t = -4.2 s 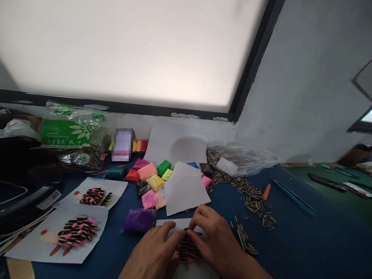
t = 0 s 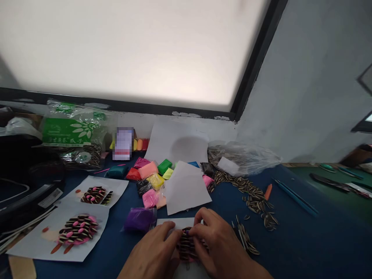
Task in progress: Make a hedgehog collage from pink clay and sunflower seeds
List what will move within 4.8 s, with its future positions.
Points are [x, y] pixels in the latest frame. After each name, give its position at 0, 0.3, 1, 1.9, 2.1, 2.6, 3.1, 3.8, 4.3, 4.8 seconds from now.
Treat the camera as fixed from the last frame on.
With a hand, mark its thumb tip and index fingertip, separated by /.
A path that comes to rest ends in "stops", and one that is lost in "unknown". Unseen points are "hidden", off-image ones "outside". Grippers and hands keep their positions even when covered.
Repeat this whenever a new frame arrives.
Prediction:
striped sunflower seed: hidden hidden hidden [189, 228] [187, 228] [187, 228] [181, 227] [179, 226] hidden hidden
right hand: [196, 237]/[187, 240] [196, 239]/[189, 242] [197, 237]/[187, 240] [190, 238]/[182, 231] [195, 229]/[190, 233] [192, 220]/[189, 227] [180, 225]/[178, 226] [181, 226]/[178, 228] [181, 222]/[182, 222] [179, 219]/[181, 219]

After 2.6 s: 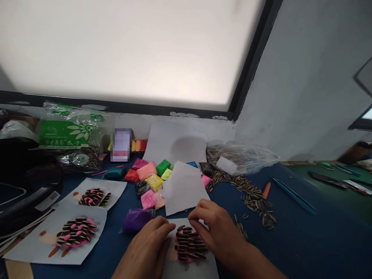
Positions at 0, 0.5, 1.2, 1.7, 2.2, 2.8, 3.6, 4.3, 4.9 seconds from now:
striped sunflower seed: [182, 228] [179, 227] [177, 226] hidden hidden [182, 218] [179, 227] hidden hidden
left hand: [163, 234]/[177, 226] [160, 235]/[175, 228] [161, 238]/[177, 230] [160, 241]/[176, 234] [160, 240]/[177, 238] [159, 240]/[178, 233] [161, 241]/[178, 237] [161, 245]/[178, 241] [162, 243]/[180, 240]
right hand: [191, 220]/[187, 226] [179, 225]/[177, 226] [180, 226]/[177, 228] [180, 222]/[181, 222] [178, 219]/[179, 219] [188, 219]/[181, 220] [183, 223]/[179, 229] [183, 225]/[179, 231] [183, 227]/[181, 233]

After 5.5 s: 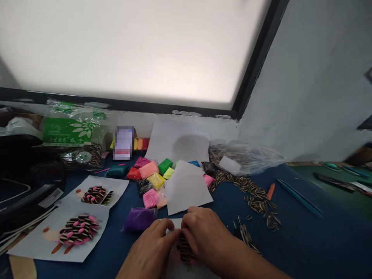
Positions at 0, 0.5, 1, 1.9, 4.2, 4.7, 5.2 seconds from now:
bag of purple clay: [140, 219] [140, 219] [147, 219] [188, 253] hidden [149, 222] [153, 228]
left hand: [166, 246]/[182, 240] [163, 237]/[183, 225] [137, 229]/[151, 209] [166, 251]/[193, 233] unknown
right hand: [186, 228]/[185, 236] [200, 224]/[199, 239] [206, 242]/[198, 250] [196, 259]/[190, 261] unknown

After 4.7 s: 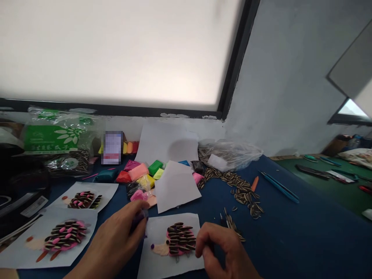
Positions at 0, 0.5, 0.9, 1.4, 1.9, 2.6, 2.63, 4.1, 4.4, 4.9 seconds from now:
bag of purple clay: [139, 220] [144, 227] [122, 231] stops
small purple clay ball: hidden hidden [198, 237] [191, 233] [198, 235] [198, 221] [198, 222] [184, 227] stops
left hand: [144, 214]/[149, 208] [145, 211]/[154, 208] [147, 212]/[153, 209] [146, 213]/[153, 209] [150, 214]/[153, 214] [147, 219]/[158, 214] [147, 219]/[159, 214] [152, 258]/[173, 224] [153, 256]/[173, 224] [152, 262]/[174, 225]
right hand: [198, 249]/[201, 260] [196, 229]/[198, 247] [195, 236]/[194, 241] [195, 234]/[188, 242] [195, 227]/[202, 248] [198, 221]/[199, 238] [197, 220]/[199, 237] [193, 229]/[184, 229] [194, 225]/[182, 230] [201, 230]/[185, 232]

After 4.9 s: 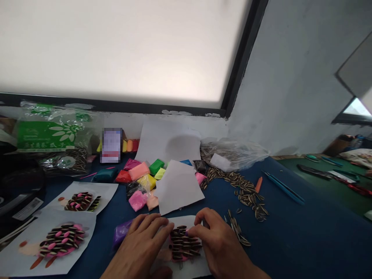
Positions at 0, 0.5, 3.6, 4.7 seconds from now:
bag of purple clay: [122, 233] [140, 227] [178, 271] [136, 223]
left hand: [153, 266]/[177, 228] [119, 242]/[141, 216] [180, 263]/[180, 254] [140, 218]/[145, 211]
right hand: [205, 235]/[188, 237] [200, 228]/[192, 235] [188, 268]/outside [198, 248]/[200, 259]

